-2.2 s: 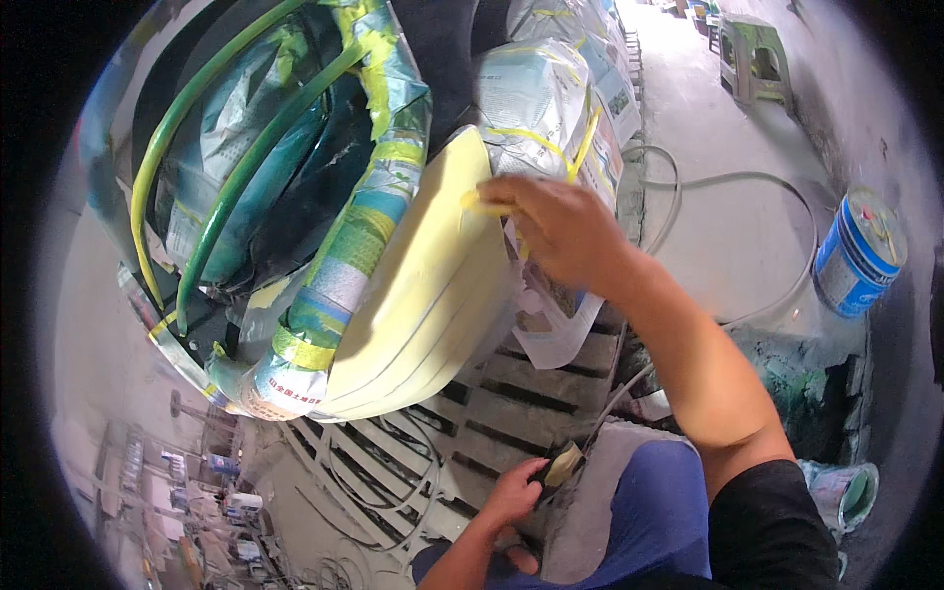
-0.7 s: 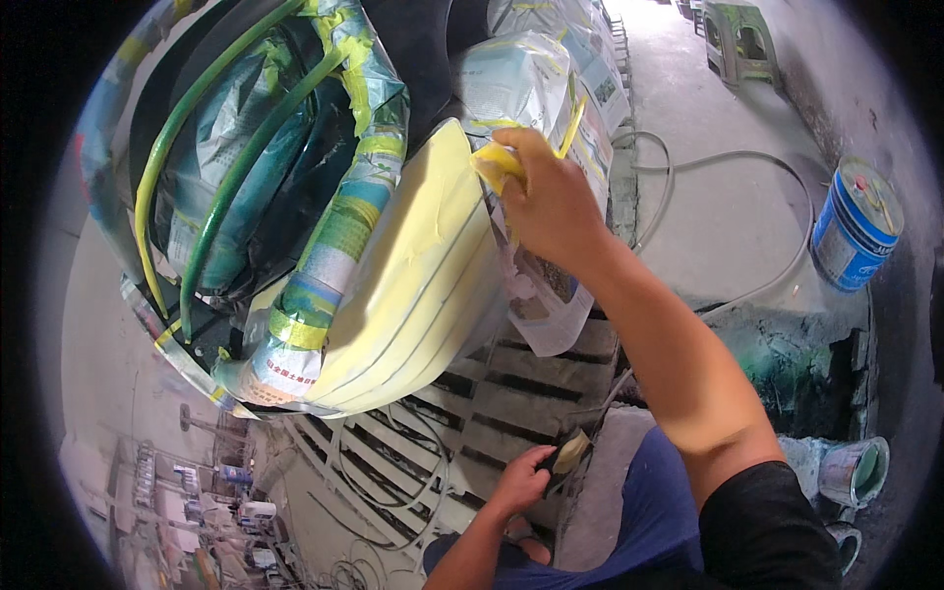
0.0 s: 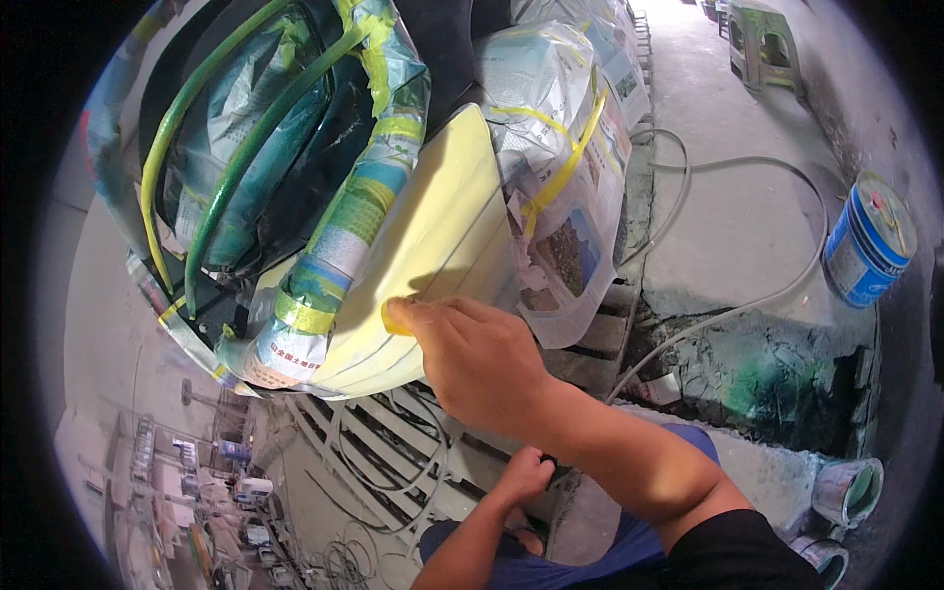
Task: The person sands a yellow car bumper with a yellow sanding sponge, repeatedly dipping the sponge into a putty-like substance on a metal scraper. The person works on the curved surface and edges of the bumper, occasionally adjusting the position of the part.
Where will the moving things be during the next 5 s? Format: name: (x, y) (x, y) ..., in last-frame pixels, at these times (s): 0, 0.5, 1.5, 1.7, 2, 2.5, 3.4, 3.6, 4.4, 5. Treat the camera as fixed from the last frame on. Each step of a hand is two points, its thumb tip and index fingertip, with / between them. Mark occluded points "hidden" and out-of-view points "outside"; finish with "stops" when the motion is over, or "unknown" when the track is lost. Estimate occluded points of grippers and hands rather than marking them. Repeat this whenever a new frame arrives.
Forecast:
yellow flexible putty spreader: (395, 317) (499, 111) (495, 124) (484, 107) (476, 131) (403, 306) (448, 213) (418, 293) (453, 238) (516, 155)
metal scrapers with putty: (558, 466) (561, 451) stops
right hand: (437, 336)/(407, 298) (524, 123)/(506, 93) (518, 141)/(491, 112) (515, 114)/(490, 92) (502, 143)/(481, 121) (452, 305)/(414, 286) (491, 233)/(458, 208) (461, 308)/(428, 285) (487, 264)/(462, 236) (534, 168)/(523, 140)

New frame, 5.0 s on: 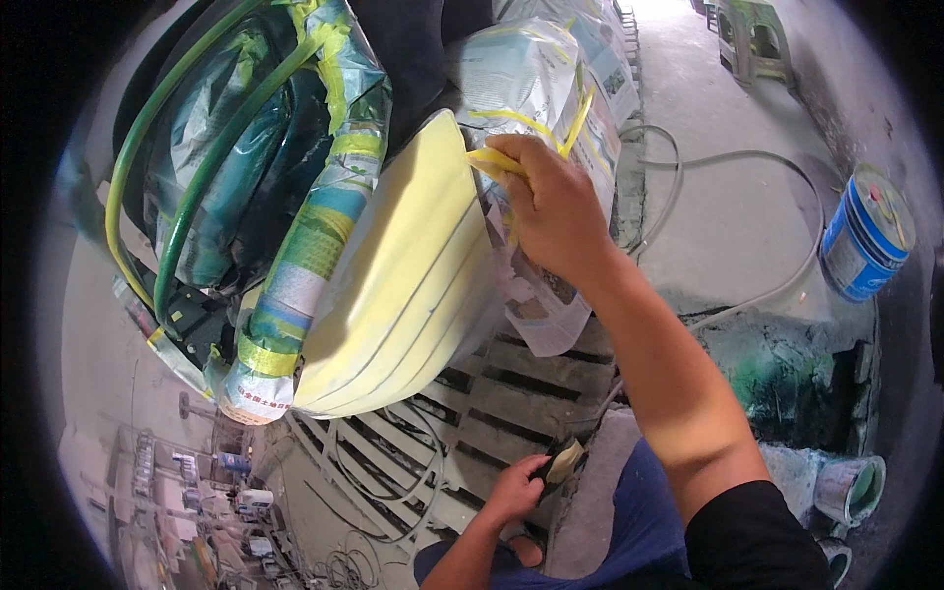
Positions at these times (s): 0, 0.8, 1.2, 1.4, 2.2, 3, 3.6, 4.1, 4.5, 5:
yellow flexible putty spreader: (494, 164) (465, 219) (511, 109) (496, 100) (518, 141) (480, 122) (604, 314) (615, 400) (651, 370) (494, 119)
metal scrapers with putty: (562, 465) (564, 466) (557, 468) (556, 466) (558, 470) (555, 467) (541, 420) (556, 395) (551, 404) (518, 471)
left hand: (538, 481)/(548, 457) (537, 482)/(549, 460) (533, 485)/(542, 462) (531, 486)/(541, 463) (533, 488)/(543, 465) (530, 486)/(539, 462) (530, 455)/(535, 423) (550, 425)/(547, 388) (546, 434)/(544, 400) (509, 496)/(515, 469)
right hand: (514, 176)/(501, 147) (490, 233)/(470, 206) (524, 109)/(523, 76) (510, 97)/(509, 65) (527, 153)/(528, 115) (493, 132)/(480, 100) (618, 316)/(632, 261) (624, 411)/(642, 360) (656, 377)/(669, 335) (520, 132)/(505, 91)

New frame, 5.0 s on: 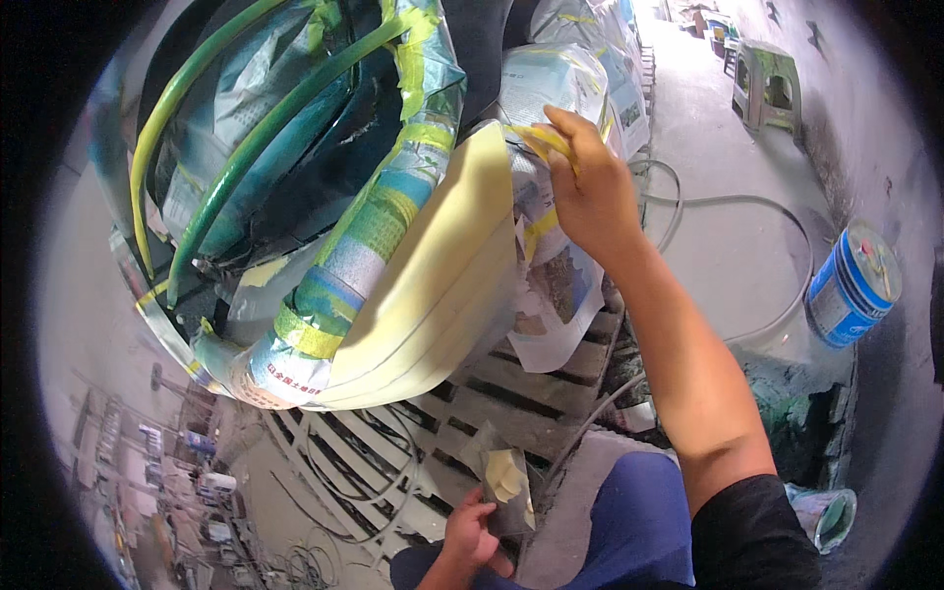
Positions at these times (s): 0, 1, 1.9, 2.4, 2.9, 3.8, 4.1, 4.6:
yellow flexible putty spreader: (540, 140) (475, 288) (363, 378) (407, 320) (429, 296) (339, 402) (395, 372) (509, 437)
metal scrapers with putty: (503, 481) (509, 479) (515, 480) (518, 480) (519, 477) (525, 495) (515, 476) (466, 469)
left hand: (493, 506)/(500, 479) (496, 503)/(500, 478) (497, 486)/(507, 475) (505, 501)/(509, 477) (507, 498)/(511, 476) (509, 500)/(513, 475) (507, 501)/(511, 477) (467, 507)/(456, 475)
right hand: (562, 156)/(554, 116) (496, 317)/(482, 269) (393, 415)/(370, 372) (438, 361)/(417, 319) (438, 347)/(429, 297) (367, 419)/(346, 395) (424, 403)/(397, 371) (531, 449)/(506, 431)

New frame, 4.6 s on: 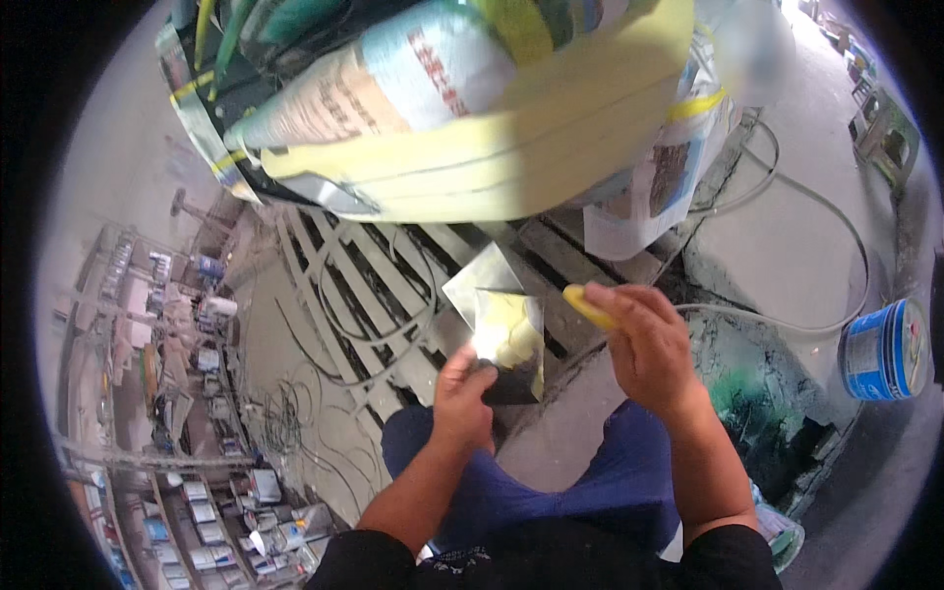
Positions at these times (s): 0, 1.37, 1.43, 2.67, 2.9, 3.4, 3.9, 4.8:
yellow flexible putty spreader: (588, 307) (680, 182) (687, 171) (687, 136) (681, 130) (715, 102) (674, 94) (426, 173)
metal scrapers with putty: (503, 332) (505, 366) (504, 364) (495, 373) (468, 384) (484, 373) (480, 372) (477, 383)
left hand: (491, 375)/(490, 336) (481, 395)/(485, 364) (483, 395)/(487, 366) (478, 402)/(480, 371) (453, 407)/(458, 378) (460, 389)/(469, 369) (452, 387)/(462, 367) (450, 394)/(466, 378)
right hand: (605, 328)/(590, 297) (697, 198)/(708, 158) (705, 174)/(716, 137) (706, 133)/(715, 103) (701, 129)/(713, 97) (731, 98)/(748, 75) (684, 105)/(703, 65) (444, 202)/(429, 154)

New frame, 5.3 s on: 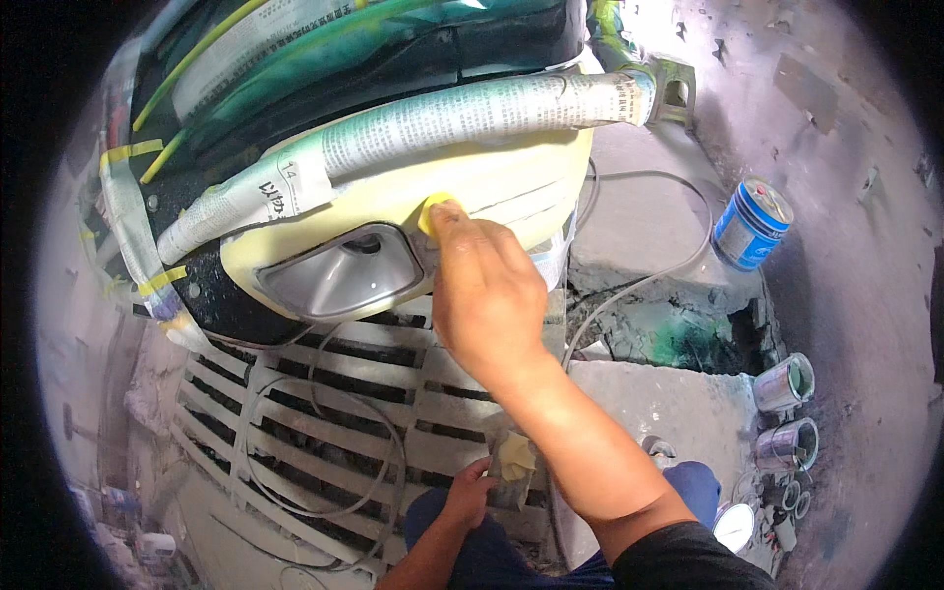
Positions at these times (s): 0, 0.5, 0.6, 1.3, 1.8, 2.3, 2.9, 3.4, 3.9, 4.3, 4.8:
yellow flexible putty spreader: (434, 212) (479, 229) (550, 202) (408, 258) (438, 244) (446, 237) (549, 207) (479, 196) (598, 204) (612, 132) (602, 108)
metal scrapers with putty: (512, 459) (514, 456) (516, 452) (513, 452) (516, 452) (517, 452) (506, 452) (498, 453) (476, 453) (463, 459) (463, 463)
left hand: (496, 482)/(498, 459) (500, 478)/(503, 458) (500, 477)/(504, 458) (497, 476)/(500, 455) (502, 475)/(505, 454) (502, 474)/(506, 452) (492, 474)/(497, 453) (482, 475)/(485, 456) (462, 471)/(465, 456) (455, 487)/(450, 467) (451, 485)/(446, 472)
right hand: (464, 249)/(448, 210) (511, 253)/(503, 207) (555, 228)/(559, 181) (439, 292)/(423, 252) (459, 292)/(437, 264) (457, 294)/(432, 273) (568, 240)/(556, 204) (498, 246)/(492, 195) (606, 222)/(612, 185) (621, 136)/(625, 115) (608, 115)/(610, 94)

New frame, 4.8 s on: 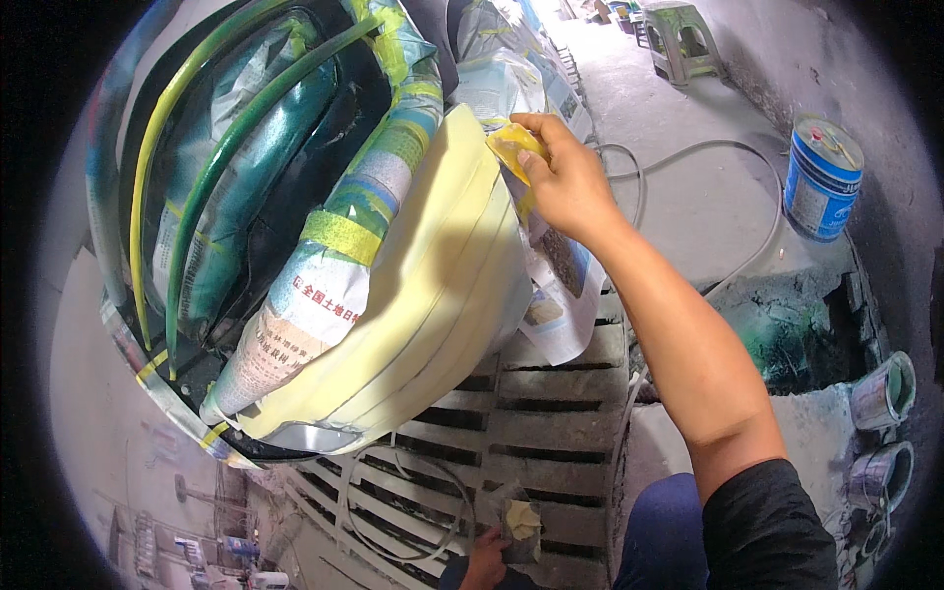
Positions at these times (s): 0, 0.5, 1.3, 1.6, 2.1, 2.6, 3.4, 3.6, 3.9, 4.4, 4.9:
yellow flexible putty spreader: (516, 149) (490, 192) (368, 359) (523, 391) (597, 441) (596, 243) (492, 250) (472, 290) (425, 362) (544, 457) (536, 479)
metal scrapers with putty: (519, 524) (524, 522) (531, 516) (533, 494) (552, 424) (530, 448) (538, 487) (535, 494) (539, 495) (526, 474) (528, 480)
left hand: (504, 545)/(503, 531) (508, 546)/(510, 529) (513, 545)/(513, 524) (520, 518)/(524, 497) (554, 458)/(555, 432) (529, 475)/(531, 451) (532, 516)/(540, 490) (527, 521)/(537, 496) (525, 526)/(536, 495) (512, 508)/(512, 474) (511, 514)/(514, 479)
right hand: (528, 155)/(521, 123) (501, 203)/(492, 164) (415, 399)/(379, 352) (544, 402)/(527, 366) (615, 447)/(597, 429) (608, 253)/(602, 217) (519, 268)/(496, 230) (504, 312)/(473, 269) (474, 391)/(437, 353) (585, 464)/(546, 447) (565, 518)/(527, 507)

